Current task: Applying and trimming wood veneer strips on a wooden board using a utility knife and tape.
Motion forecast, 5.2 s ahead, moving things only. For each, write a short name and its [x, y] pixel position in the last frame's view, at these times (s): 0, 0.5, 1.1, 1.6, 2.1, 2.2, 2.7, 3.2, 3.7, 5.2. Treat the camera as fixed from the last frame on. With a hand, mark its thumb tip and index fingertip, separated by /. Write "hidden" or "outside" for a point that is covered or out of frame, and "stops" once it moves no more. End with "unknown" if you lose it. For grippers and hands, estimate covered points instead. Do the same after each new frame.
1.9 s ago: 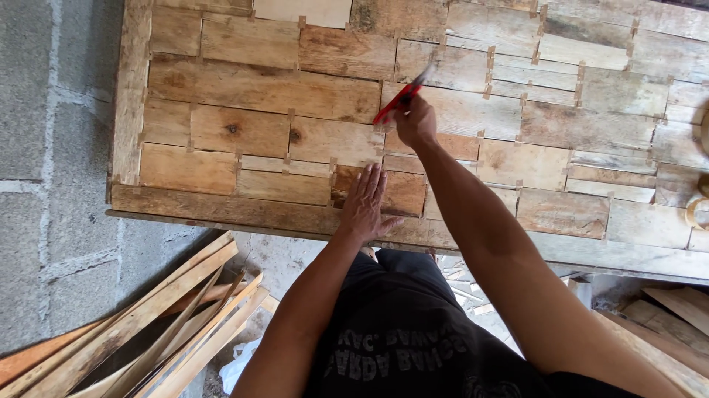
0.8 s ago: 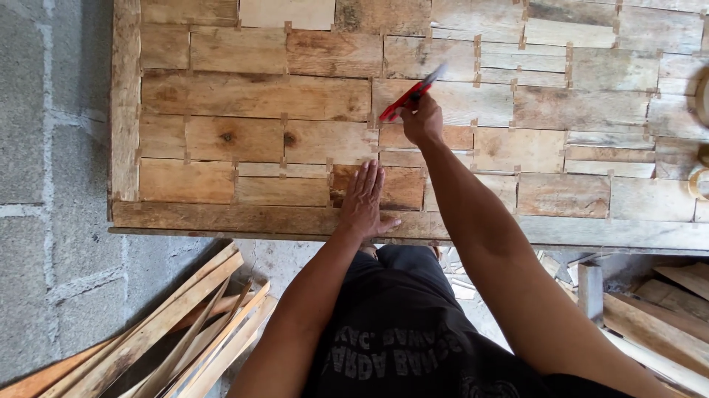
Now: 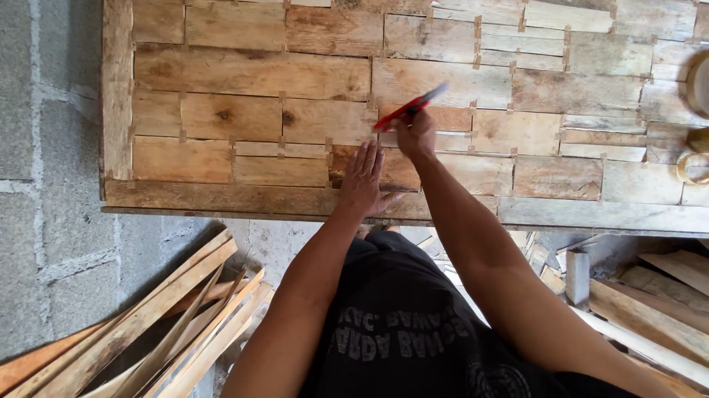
red utility knife: [412, 106] [414, 110] [406, 119] [408, 120] [488, 157] [486, 162] [455, 165] [468, 166] [459, 160] [371, 124]
left hand: [400, 194]/[379, 147] [402, 201]/[379, 161] [410, 206]/[383, 165] [413, 206]/[383, 165] [423, 195]/[399, 148] [432, 212]/[409, 165] [443, 239]/[420, 192] [446, 240]/[420, 193] [444, 242]/[423, 193] [366, 227]/[342, 187]
right hand: [394, 121]/[402, 114] [398, 122]/[409, 113] [393, 134]/[401, 126] [396, 136]/[403, 129] [466, 166]/[477, 161] [463, 170]/[473, 164] [447, 176]/[453, 170] [448, 181]/[455, 175] [448, 175]/[454, 169] [362, 141]/[372, 132]

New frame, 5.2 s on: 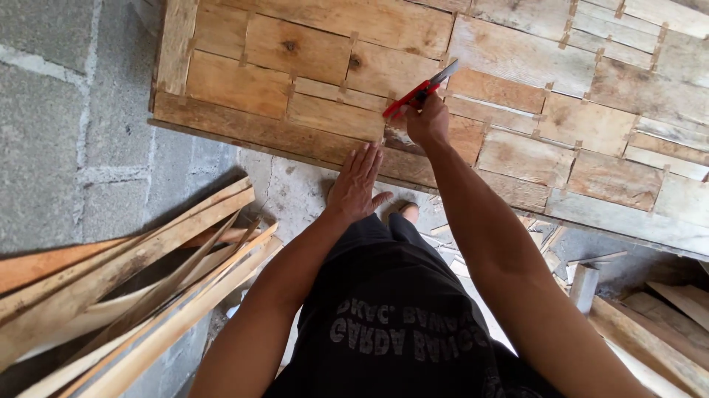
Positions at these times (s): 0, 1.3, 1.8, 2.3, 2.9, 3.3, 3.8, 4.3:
red utility knife: [420, 92] [417, 111] [403, 124] [430, 80] [419, 74] [367, 69] [378, 64] [372, 51]
left hand: [394, 195]/[379, 149] [391, 202]/[378, 150] [379, 181]/[358, 143] [360, 173]/[333, 133] [353, 179]/[333, 130] [344, 183]/[327, 128] [347, 145]/[325, 103] [357, 144]/[329, 97]
right hand: [406, 108]/[419, 100] [404, 131]/[411, 122] [396, 140]/[403, 130] [416, 93]/[429, 87] [405, 86]/[414, 80] [356, 86]/[368, 79] [359, 89]/[370, 80] [364, 67]/[374, 58]

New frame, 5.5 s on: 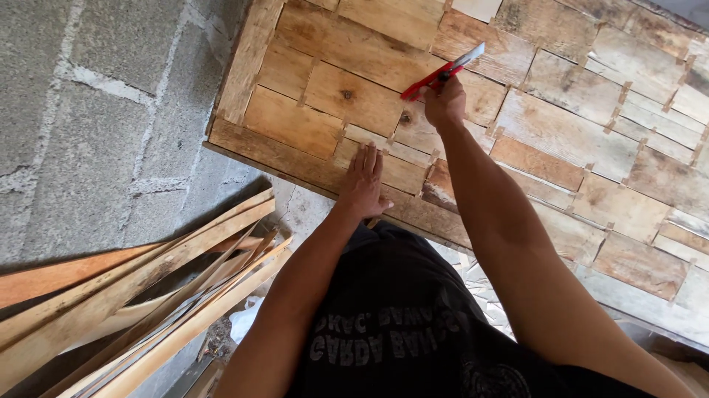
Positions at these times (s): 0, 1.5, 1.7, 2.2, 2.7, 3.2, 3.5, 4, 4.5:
red utility knife: [442, 73] [363, 106] [358, 119] [364, 133] [320, 98] [279, 76] [269, 78] [253, 62] [248, 65]
left hand: [390, 204]/[377, 150] [348, 203]/[328, 162] [343, 208]/[325, 164] [329, 211]/[318, 170] [274, 163]/[242, 130] [275, 165]/[239, 129] [274, 164]/[239, 128] [261, 146]/[225, 116] [261, 144]/[221, 112]
right hand: [428, 87]/[443, 79] [356, 120]/[369, 111] [352, 135]/[361, 126] [349, 149]/[361, 141] [307, 114]/[318, 103] [265, 100]/[274, 88] [260, 98]/[266, 86] [239, 84]/[248, 74] [244, 79]/[247, 67]

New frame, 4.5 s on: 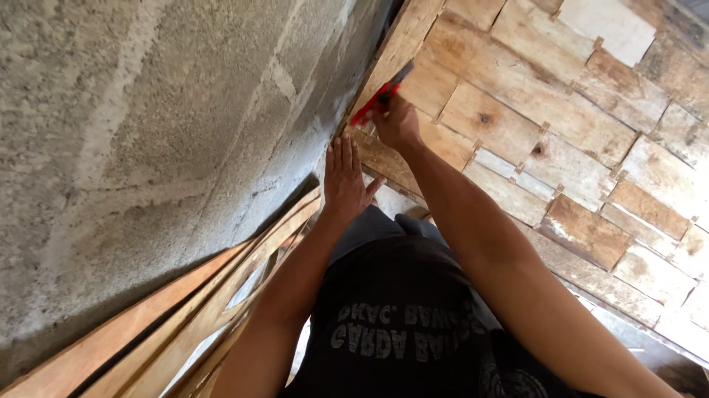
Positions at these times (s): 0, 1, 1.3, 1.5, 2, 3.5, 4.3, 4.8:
red utility knife: [382, 95] [428, 73] [408, 82] [430, 79] [453, 99] [504, 62] [599, 180] [603, 183]
left hand: [385, 177]/[352, 139] [393, 173]/[366, 133] [391, 171]/[364, 133] [390, 169]/[364, 131] [391, 170]/[367, 131] [486, 139]/[468, 96] [497, 74]/[482, 27] outside
right hand: [375, 108]/[381, 97] [407, 94]/[415, 84] [404, 95]/[411, 87] [416, 92]/[429, 86] [443, 115]/[451, 106] [496, 76]/[496, 74] [580, 192]/[592, 193] [582, 193]/[596, 194]

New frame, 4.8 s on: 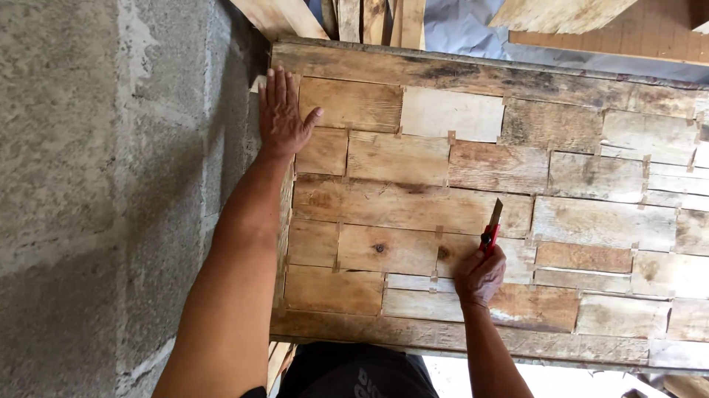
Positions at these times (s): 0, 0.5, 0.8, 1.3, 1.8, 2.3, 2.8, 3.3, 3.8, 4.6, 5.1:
red utility knife: [491, 231] [489, 233] [485, 230] [487, 229] [485, 229] [482, 231] [485, 229] [486, 234] [489, 230] [632, 305] [630, 310]
left hand: [322, 107]/[285, 71] [337, 97]/[299, 62] [395, 140]/[387, 91] [424, 142]/[402, 91] [430, 170]/[404, 125] [471, 167]/[449, 123] [400, 162]/[365, 123] [460, 221]/[452, 171] [485, 190]/[464, 148] [573, 202]/[553, 155] [587, 194]/[556, 145]
right hand: [478, 250]/[492, 244] [477, 249]/[489, 244] [474, 250]/[486, 245] [475, 250]/[487, 244] [474, 249]/[485, 243] [472, 249]/[483, 244] [473, 250]/[485, 244] [476, 253]/[487, 246] [482, 251]/[490, 244] [626, 321]/[638, 314] [626, 324]/[639, 315]

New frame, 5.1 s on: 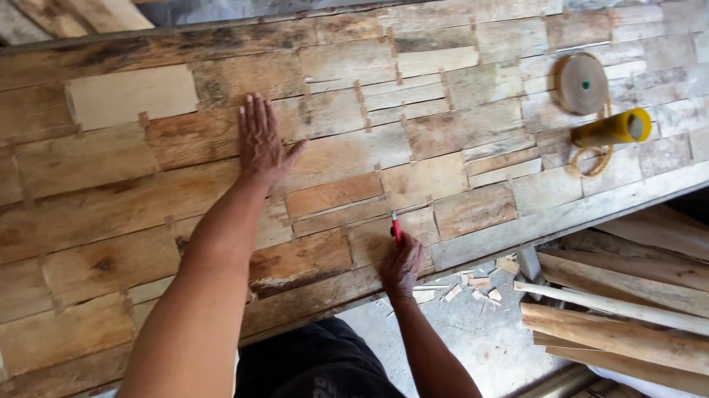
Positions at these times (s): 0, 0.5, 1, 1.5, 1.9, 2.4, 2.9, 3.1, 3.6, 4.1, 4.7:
red utility knife: [397, 230] [394, 227] [394, 225] [398, 222] [406, 222] [410, 225] [411, 220] [407, 222] [405, 222] [405, 218] [454, 250]
left hand: [309, 134]/[265, 94] [312, 158]/[269, 123] [320, 210]/[283, 174] [319, 205]/[277, 172] [335, 267]/[311, 216] [256, 141]/[210, 98] [238, 88]/[193, 49] [253, 111]/[198, 70] [313, 119]/[286, 74] [329, 121]/[294, 89] [387, 239]/[361, 205]
right hand: [398, 244]/[403, 232] [395, 243]/[403, 229] [396, 240]/[403, 229] [400, 234]/[400, 226] [403, 239]/[409, 228] [408, 238]/[416, 227] [406, 235]/[413, 226] [405, 235]/[413, 225] [405, 238]/[412, 224] [404, 238]/[412, 224] [450, 270]/[451, 259]

